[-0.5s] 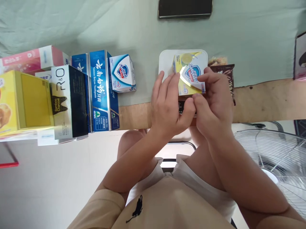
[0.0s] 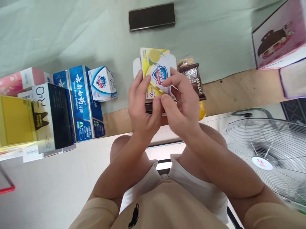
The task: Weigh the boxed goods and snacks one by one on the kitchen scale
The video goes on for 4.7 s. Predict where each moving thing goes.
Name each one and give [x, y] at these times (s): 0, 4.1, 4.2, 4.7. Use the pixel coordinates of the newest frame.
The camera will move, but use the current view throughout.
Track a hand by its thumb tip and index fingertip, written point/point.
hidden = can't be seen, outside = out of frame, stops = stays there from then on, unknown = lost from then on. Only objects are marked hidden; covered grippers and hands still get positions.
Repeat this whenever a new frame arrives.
yellow Safeguard soap box: [156, 73] hidden hidden [256, 48]
white and blue Safeguard soap box: [102, 83] [82, 74] [77, 69] [145, 67]
right hand: [160, 96]/[161, 88] [92, 116]/[84, 108] [96, 115]/[87, 108] [139, 99]/[136, 97]

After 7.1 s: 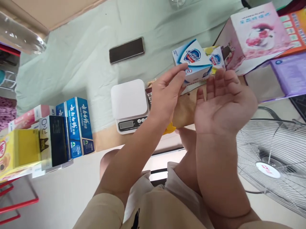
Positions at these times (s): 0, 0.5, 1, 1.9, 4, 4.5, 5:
white and blue Safeguard soap box: [192, 60] [212, 54] [217, 52] stops
blue Yunnan Baiyao toothpaste box: [76, 127] [76, 127] [76, 127] [76, 127] [45, 121] [77, 106] [95, 109]
left hand: [185, 71]/[187, 66] [203, 65]/[198, 55] [211, 63]/[217, 71] [204, 59]/[205, 54] [37, 149]/[58, 130] [69, 152]/[83, 115] [68, 127]/[86, 137]
right hand: [224, 87]/[219, 75] [245, 87]/[250, 85] [254, 87]/[261, 85] [254, 87]/[263, 86] [82, 149]/[72, 134] [106, 138]/[99, 119] unknown

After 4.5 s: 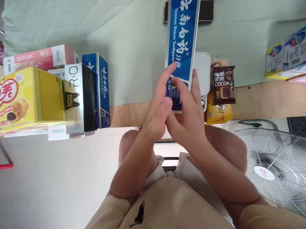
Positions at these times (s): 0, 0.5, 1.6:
blue Yunnan Baiyao toothpaste box: [182, 46] [197, 60] [197, 60]
left hand: [166, 106]/[182, 63] [154, 74]/[152, 98] [183, 90]/[181, 81]

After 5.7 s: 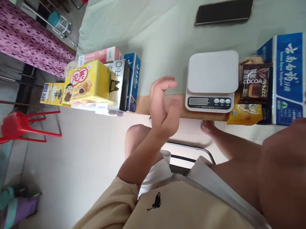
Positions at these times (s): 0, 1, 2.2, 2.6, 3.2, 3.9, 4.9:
silver and black R&O toothpaste box: [118, 85] [97, 81] [149, 55] [220, 58] [231, 61] [232, 59] outside
left hand: [177, 97]/[177, 85] [75, 101]/[80, 121] unknown

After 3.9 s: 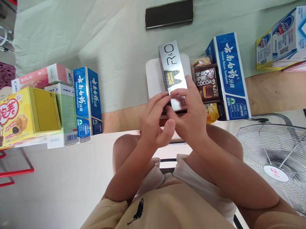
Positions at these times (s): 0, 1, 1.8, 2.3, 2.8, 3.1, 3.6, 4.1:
silver and black R&O toothpaste box: [174, 75] [248, 70] [247, 72] [248, 72] [247, 75] stops
left hand: [173, 121]/[177, 99] [249, 126]/[244, 94] [240, 117]/[238, 96] [238, 115]/[236, 97] [164, 119]/[165, 105] [93, 133]/[89, 121] [92, 132]/[84, 120] [96, 131]/[85, 123]
right hand: [169, 108]/[169, 95] [249, 100]/[262, 78] [254, 112]/[266, 87] unknown

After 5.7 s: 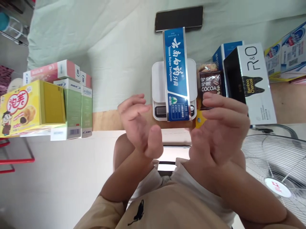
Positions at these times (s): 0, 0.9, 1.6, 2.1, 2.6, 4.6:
blue Yunnan Baiyao toothpaste box: [176, 74] [169, 76] [172, 73] hidden hidden hidden
left hand: [161, 126]/[154, 107] [158, 110]/[160, 116] [165, 111]/[167, 90] unknown
right hand: [191, 126]/[195, 108] [174, 115]/[174, 108] [171, 113]/[169, 102] [223, 131]/[226, 121] unknown

